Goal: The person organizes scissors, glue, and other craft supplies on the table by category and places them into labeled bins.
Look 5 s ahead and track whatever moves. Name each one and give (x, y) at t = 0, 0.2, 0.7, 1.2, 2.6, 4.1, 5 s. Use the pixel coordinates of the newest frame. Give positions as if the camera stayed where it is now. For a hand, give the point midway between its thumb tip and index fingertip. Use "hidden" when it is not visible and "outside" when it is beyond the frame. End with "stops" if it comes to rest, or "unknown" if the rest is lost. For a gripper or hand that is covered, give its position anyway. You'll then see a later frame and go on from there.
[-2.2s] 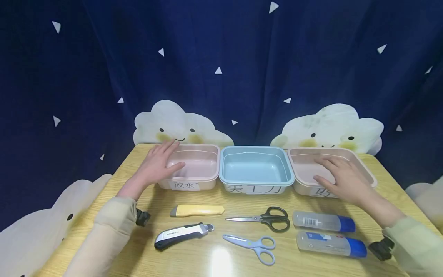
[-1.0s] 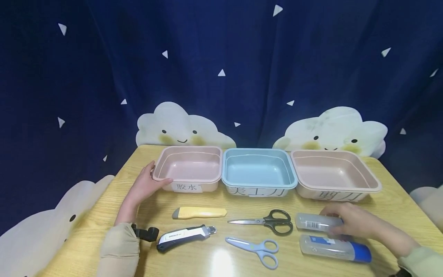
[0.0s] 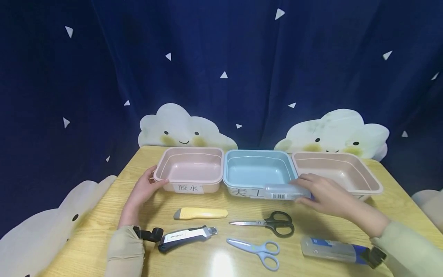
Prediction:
small clear glue bottle with blue cap and barcode: (291, 192) (277, 183) (242, 168) (215, 166) (195, 177) stops
right hand: (294, 192) (282, 183) (247, 168) (220, 164) (199, 175) (240, 175) (303, 213)

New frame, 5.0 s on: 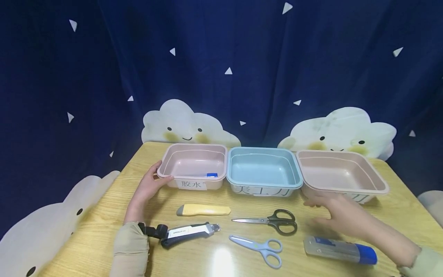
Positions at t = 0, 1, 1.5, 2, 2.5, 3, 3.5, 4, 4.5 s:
large clear glue bottle with blue cap and blue label: (340, 250) (337, 251) (330, 244) (302, 212) (270, 191) (245, 177) (226, 167) (214, 164) (203, 164)
right hand: (307, 213) (333, 256) (327, 244) (299, 211) (273, 190) (247, 175) (228, 166) (217, 162) (206, 162)

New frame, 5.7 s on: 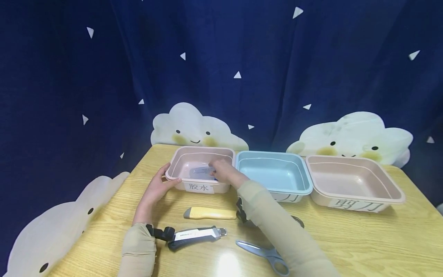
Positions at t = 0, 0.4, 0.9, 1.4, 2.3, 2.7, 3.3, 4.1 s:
yellow utility knife: (210, 213) (210, 213) (210, 213) (210, 213) (210, 213) (210, 213) (211, 213) (220, 202)
right hand: (211, 169) (215, 170) (211, 171) (213, 185) (222, 213) (220, 214) (221, 213) (235, 200)

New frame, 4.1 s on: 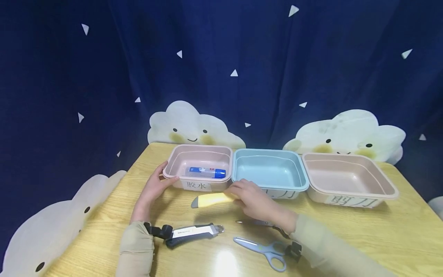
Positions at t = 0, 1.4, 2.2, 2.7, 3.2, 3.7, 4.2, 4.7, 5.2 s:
yellow utility knife: (217, 199) (267, 171) (267, 179) (270, 183) stops
right hand: (232, 197) (279, 172) (279, 176) (275, 172) (260, 167) (238, 184) (213, 211) (195, 237) (198, 237)

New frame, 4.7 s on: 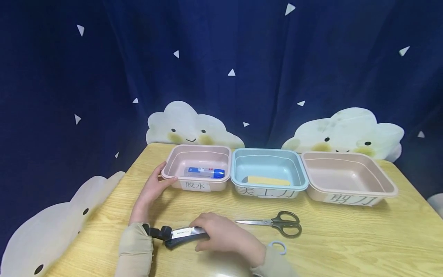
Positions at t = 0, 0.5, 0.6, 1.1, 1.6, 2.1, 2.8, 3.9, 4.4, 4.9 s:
black and white utility knife: (193, 234) (194, 235) (197, 238) (200, 240) (207, 223) (215, 204) (237, 181) (267, 168) (267, 171) (267, 174)
light blue scissors: (273, 248) (273, 248) (273, 248) (273, 248) (263, 247) (258, 246) (264, 254) stops
right hand: (194, 237) (197, 237) (199, 237) (205, 239) (210, 222) (218, 202) (242, 183) (271, 167) stops

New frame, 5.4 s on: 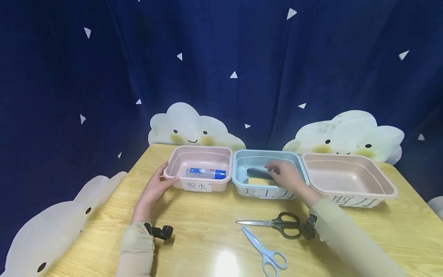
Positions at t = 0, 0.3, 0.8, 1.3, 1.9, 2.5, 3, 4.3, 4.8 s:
black-handled scissors: (273, 224) (273, 224) (273, 224) (274, 224) (275, 225) (297, 214) (320, 195) (349, 174) (348, 180)
right hand: (270, 169) (272, 175) (281, 202) (280, 224) (283, 224) (308, 214) (331, 196) (359, 174) (356, 180)

